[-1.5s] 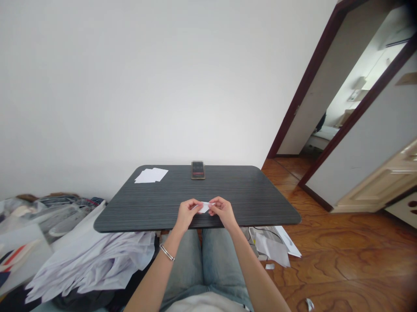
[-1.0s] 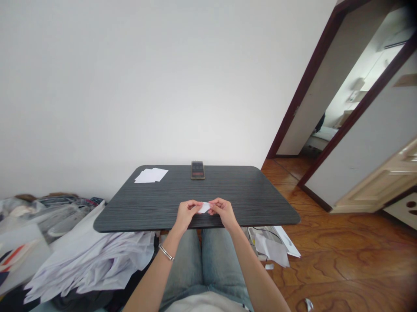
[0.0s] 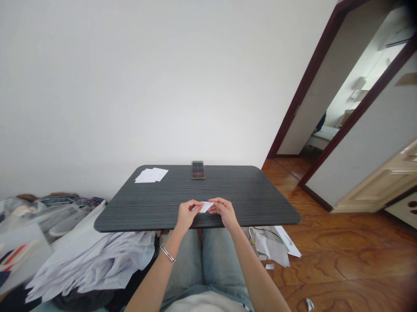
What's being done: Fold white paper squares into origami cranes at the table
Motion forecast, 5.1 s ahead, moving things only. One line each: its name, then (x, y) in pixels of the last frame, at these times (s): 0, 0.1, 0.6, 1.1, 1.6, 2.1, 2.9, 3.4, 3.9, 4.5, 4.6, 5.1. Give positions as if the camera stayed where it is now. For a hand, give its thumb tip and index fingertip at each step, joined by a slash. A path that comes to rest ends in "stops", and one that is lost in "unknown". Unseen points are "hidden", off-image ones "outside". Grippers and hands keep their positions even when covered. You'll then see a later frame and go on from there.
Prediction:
left hand: (202, 206)/(204, 206) (203, 206)/(204, 207) (203, 207)/(205, 207) (200, 203)/(199, 197) (204, 204)/(207, 202) (204, 206)/(207, 207) (209, 206)/(202, 207) (208, 206)/(202, 206) (209, 207)/(201, 207) stops
right hand: (214, 202)/(210, 200) (214, 200)/(209, 200) (208, 203)/(208, 207) (211, 202)/(210, 205) (213, 204)/(211, 209) (213, 207)/(211, 209) (212, 208)/(209, 208) (212, 208)/(211, 216) (211, 208)/(209, 214) (212, 208)/(208, 216) (213, 207)/(208, 216) (214, 207)/(212, 215)

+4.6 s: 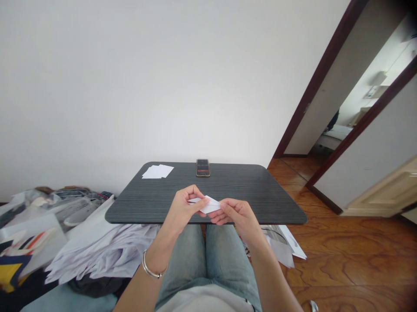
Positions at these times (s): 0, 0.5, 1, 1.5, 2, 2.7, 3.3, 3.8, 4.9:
left hand: (213, 201)/(203, 201) (212, 201)/(204, 202) (212, 198)/(202, 201) (211, 198)/(203, 201) (211, 198)/(203, 200) (212, 201)/(205, 197) (204, 192)/(207, 191) (210, 199)/(205, 193) (209, 197)/(201, 188)
right hand: (219, 202)/(213, 211) (219, 202)/(217, 210) (224, 200)/(222, 209) (224, 201)/(221, 209) (221, 200)/(220, 208) (218, 203)/(217, 212) (217, 202)/(218, 210) stops

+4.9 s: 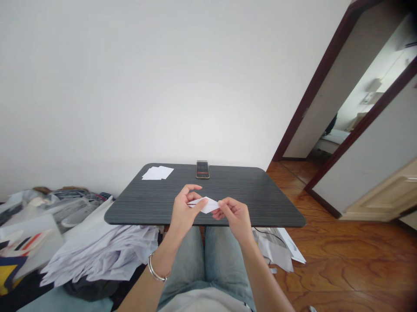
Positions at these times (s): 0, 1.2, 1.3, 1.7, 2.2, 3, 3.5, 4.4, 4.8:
left hand: (209, 199)/(201, 189) (202, 196)/(202, 185) (207, 199)/(205, 189) (209, 203)/(206, 191) (201, 202)/(200, 186) (210, 204)/(208, 194) (211, 205)/(208, 194) (208, 199)/(206, 199) (206, 197)/(203, 195)
right hand: (218, 200)/(216, 210) (216, 200)/(213, 204) (216, 200)/(213, 205) (211, 202)/(214, 207) (214, 200)/(213, 206) (214, 203)/(213, 202) (216, 201)/(216, 209) (214, 203)/(215, 209) (211, 208)/(213, 212)

